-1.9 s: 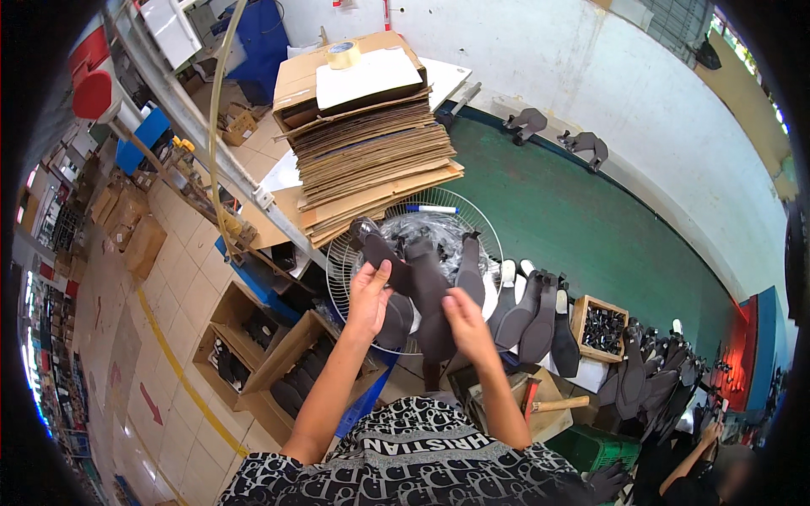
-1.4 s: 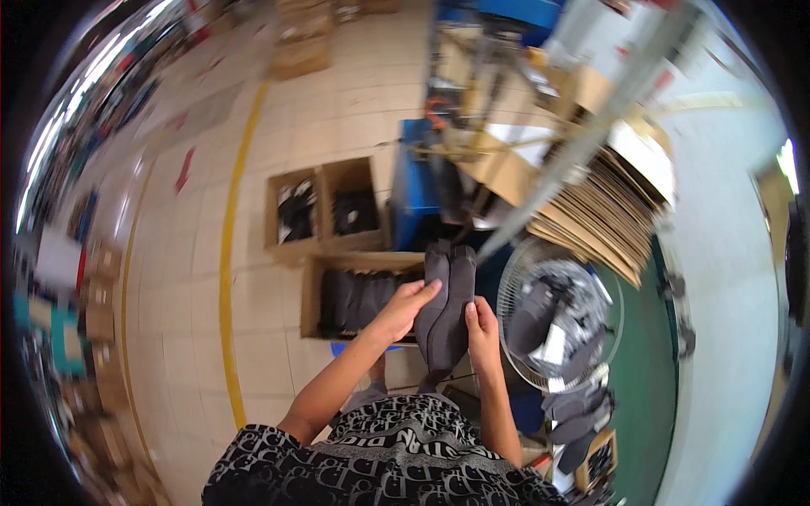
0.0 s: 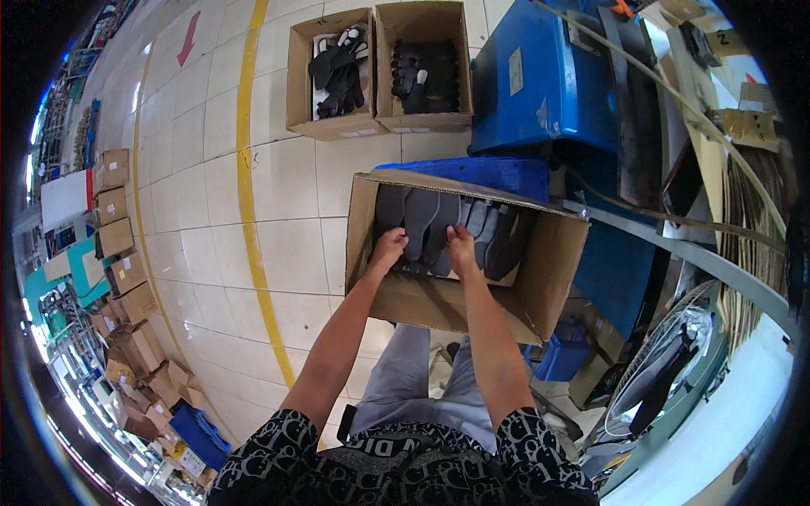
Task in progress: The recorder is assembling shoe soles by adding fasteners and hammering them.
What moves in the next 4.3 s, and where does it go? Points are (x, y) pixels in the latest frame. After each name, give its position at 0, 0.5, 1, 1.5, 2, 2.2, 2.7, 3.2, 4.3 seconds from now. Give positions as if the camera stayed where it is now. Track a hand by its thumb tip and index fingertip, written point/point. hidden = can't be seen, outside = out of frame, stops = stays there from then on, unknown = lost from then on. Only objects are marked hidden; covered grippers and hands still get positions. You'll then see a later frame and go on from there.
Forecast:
dark grey shoe sole: (438, 228) (423, 219) stops
dark grey shoe sole: (666, 399) (666, 399) (666, 399) (671, 399) (616, 466) (548, 455) (465, 269) (473, 237) (454, 229)
dark grey shoe sole: hidden hidden (623, 435) (649, 453) (631, 459) (585, 463) (480, 274) (504, 239) (486, 236)
left hand: (409, 239)/(407, 233) (427, 234)/(421, 230) (665, 424)/(657, 421) (677, 418)/(681, 405) (638, 486)/(648, 469) (543, 488)/(564, 467) (479, 279)/(460, 254) (473, 240)/(469, 232) (430, 232)/(425, 226)
right hand: (445, 227)/(448, 225) (468, 267)/(470, 270) (633, 441)/(629, 446) (656, 464)/(655, 456) (653, 464)/(651, 451) (590, 472)/(637, 459) (489, 299)/(482, 293) (505, 253)/(505, 247) (525, 283)/(526, 277)

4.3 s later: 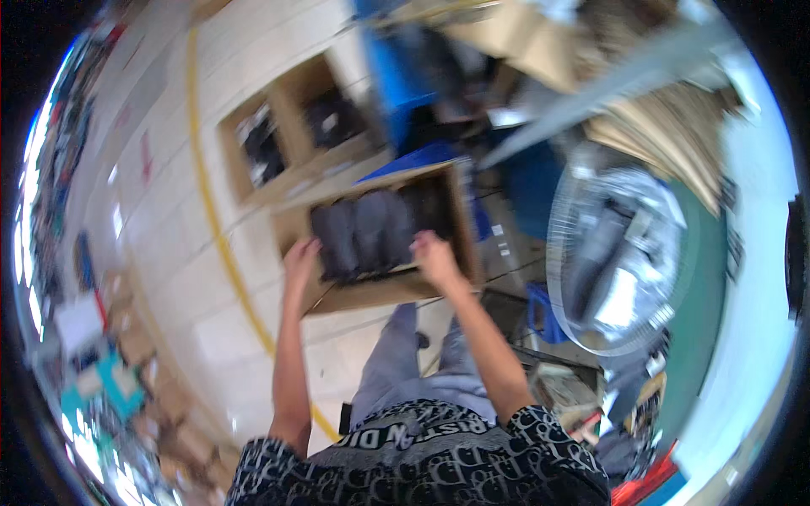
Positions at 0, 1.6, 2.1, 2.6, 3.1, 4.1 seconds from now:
dark grey shoe sole: hidden (633, 316) (520, 337) (370, 287) (363, 234) hidden
dark grey shoe sole: hidden (651, 326) (558, 356) (385, 279) (397, 223) hidden
left hand: (307, 242)/(308, 240) (658, 317)/(659, 310) (535, 339)/(528, 298) (386, 303)/(389, 297) (388, 232)/(385, 229) (624, 320)/(618, 321)
right hand: (407, 243)/(409, 239) (642, 324)/(642, 338) (564, 371)/(564, 353) (392, 273)/(402, 255) (414, 226)/(416, 224) (638, 345)/(644, 355)

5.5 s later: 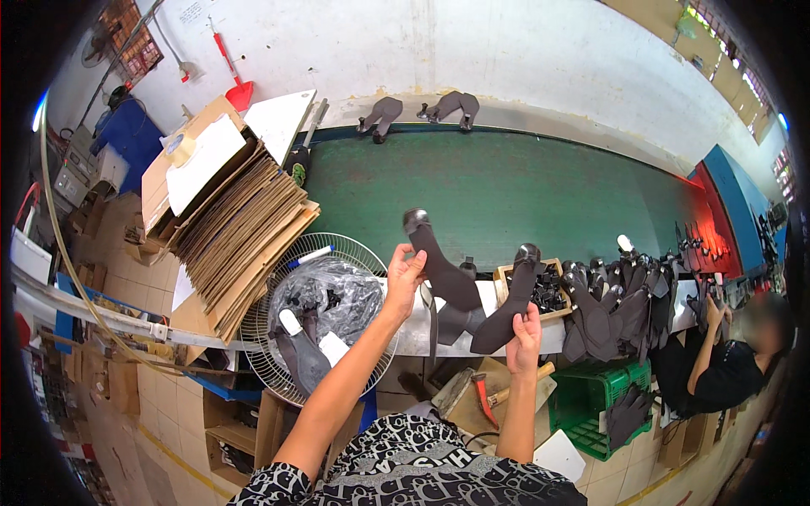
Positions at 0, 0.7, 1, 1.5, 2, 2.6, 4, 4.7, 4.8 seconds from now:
dark grey shoe sole: (442, 267) (310, 461) (330, 504) (322, 446) (322, 424) (323, 429) hidden hidden hidden
dark grey shoe sole: (508, 309) (319, 480) (312, 505) (322, 437) (323, 411) (317, 420) hidden hidden hidden
left hand: (422, 253)/(421, 249) (315, 465)/(271, 457) (337, 501)/(330, 488) (318, 447)/(324, 444) (331, 428)/(332, 430) (302, 496)/(303, 494) (225, 281)/(223, 271) (224, 260)/(225, 247) (226, 261)/(227, 248)
right hand: (517, 315)/(520, 300) (327, 469)/(317, 459) (302, 498)/(288, 496) (334, 433)/(335, 428) (337, 412)/(337, 405) (339, 424)/(337, 416) (481, 330)/(483, 323) (478, 315)/(477, 312) (480, 317)/(478, 315)

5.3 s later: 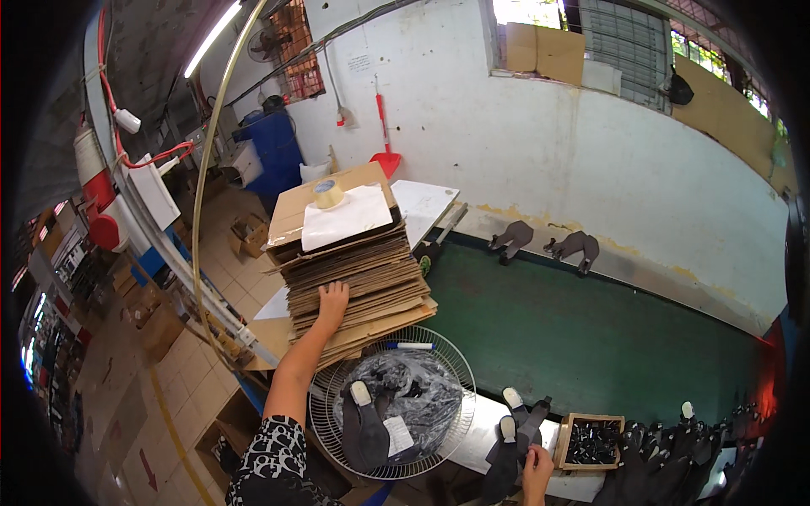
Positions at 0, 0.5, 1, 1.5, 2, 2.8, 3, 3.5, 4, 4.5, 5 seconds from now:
Red Bull cardboard sheet: hidden hidden (381, 288) (368, 339) (237, 484) (303, 505) (299, 493) (309, 489) stops
grey sole with white heel: (502, 460) (502, 460) (502, 460) (502, 460) (502, 460) (502, 460) (502, 460) (502, 460) (503, 461) (447, 433) (425, 454)
left hand: (341, 295)/(346, 284) (337, 285)/(343, 276) (339, 310)/(348, 299) (262, 389)/(262, 377) outside/(188, 502) outside outside outside (319, 490)/(324, 500) (442, 444)/(448, 434) (411, 455)/(418, 442)
right hand: (534, 452)/(534, 449) (532, 452)/(530, 449) (525, 454)/(524, 450) (502, 456)/(502, 450) (457, 491)/(461, 480) outside outside outside (507, 454)/(521, 454) (491, 444)/(490, 440) (528, 422)/(543, 415)

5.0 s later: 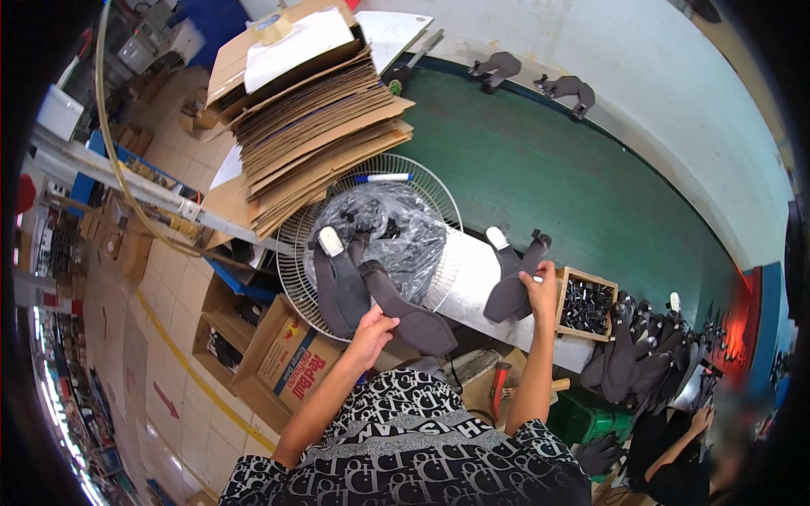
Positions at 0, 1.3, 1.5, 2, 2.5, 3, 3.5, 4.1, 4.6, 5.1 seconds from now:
grey sole with white heel: (410, 315) (301, 372) (306, 373) (286, 391) (295, 405) (276, 399) stops
dark grey shoe sole: (516, 285) (304, 381) (310, 381) (280, 406) (288, 404) (274, 395) stops
grey sole with white heel: (505, 257) (379, 321) (392, 309) (422, 283) (424, 276) (426, 270) stops
grey sole with white heel: (347, 281) (347, 281) (347, 281) (347, 281) (347, 281) (347, 281) (347, 281) (347, 281) (371, 291) (327, 318)
dark grey shoe sole: (328, 290) (328, 290) (328, 290) (328, 290) (328, 290) (328, 290) (328, 290) (328, 290) (341, 304) (302, 301)
left hand: (395, 320)/(401, 303) (290, 360)/(294, 349) (277, 365)/(292, 348) (267, 388)/(272, 379) (288, 403)/(287, 400) (287, 409)/(280, 405) (264, 388)/(263, 381) (364, 299)/(365, 286) (336, 296)/(325, 291) (303, 323)/(305, 310)
right hand: (520, 274)/(536, 268) (345, 326)/(343, 315) (321, 358)/(325, 354) (383, 302)/(390, 295) (287, 394)/(288, 392) (282, 389)/(286, 384) (327, 350)/(330, 333) (355, 289)/(366, 278) (361, 288)/(373, 271) (334, 302)/(330, 305)

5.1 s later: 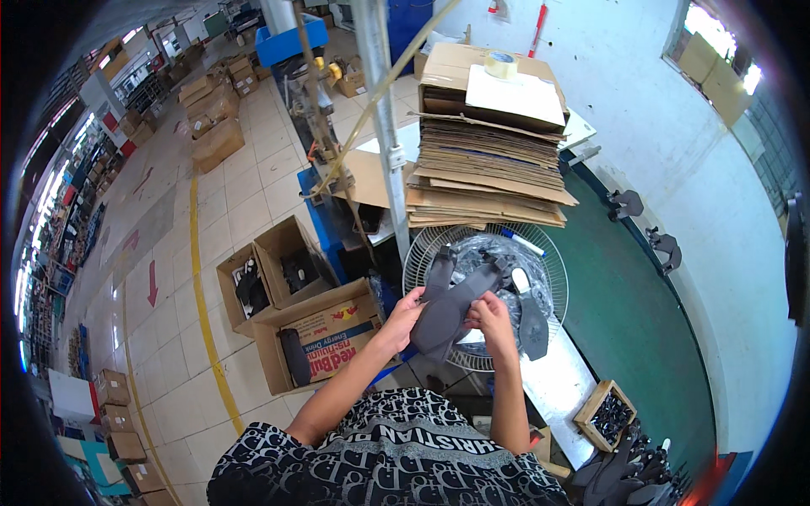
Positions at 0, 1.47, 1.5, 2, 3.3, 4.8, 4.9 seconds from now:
grey sole with white heel: (530, 315) (529, 303) (528, 303) (500, 306) (515, 302) stops
grey sole with white heel: (454, 310) (491, 340) (486, 340) (434, 312) (476, 296) stops
dark grey shoe sole: (434, 285) (452, 285) stops
left hand: (432, 302)/(435, 293) (497, 326)/(502, 319) (491, 326)/(495, 318) (434, 303)/(437, 291) (436, 380)/(443, 382) (302, 430)/(303, 429) (308, 438)/(308, 438)
right hand: (475, 300)/(470, 300) (524, 319)/(539, 318) (521, 319)/(541, 317) (506, 321)/(511, 316) (530, 362)/(531, 357) outside outside

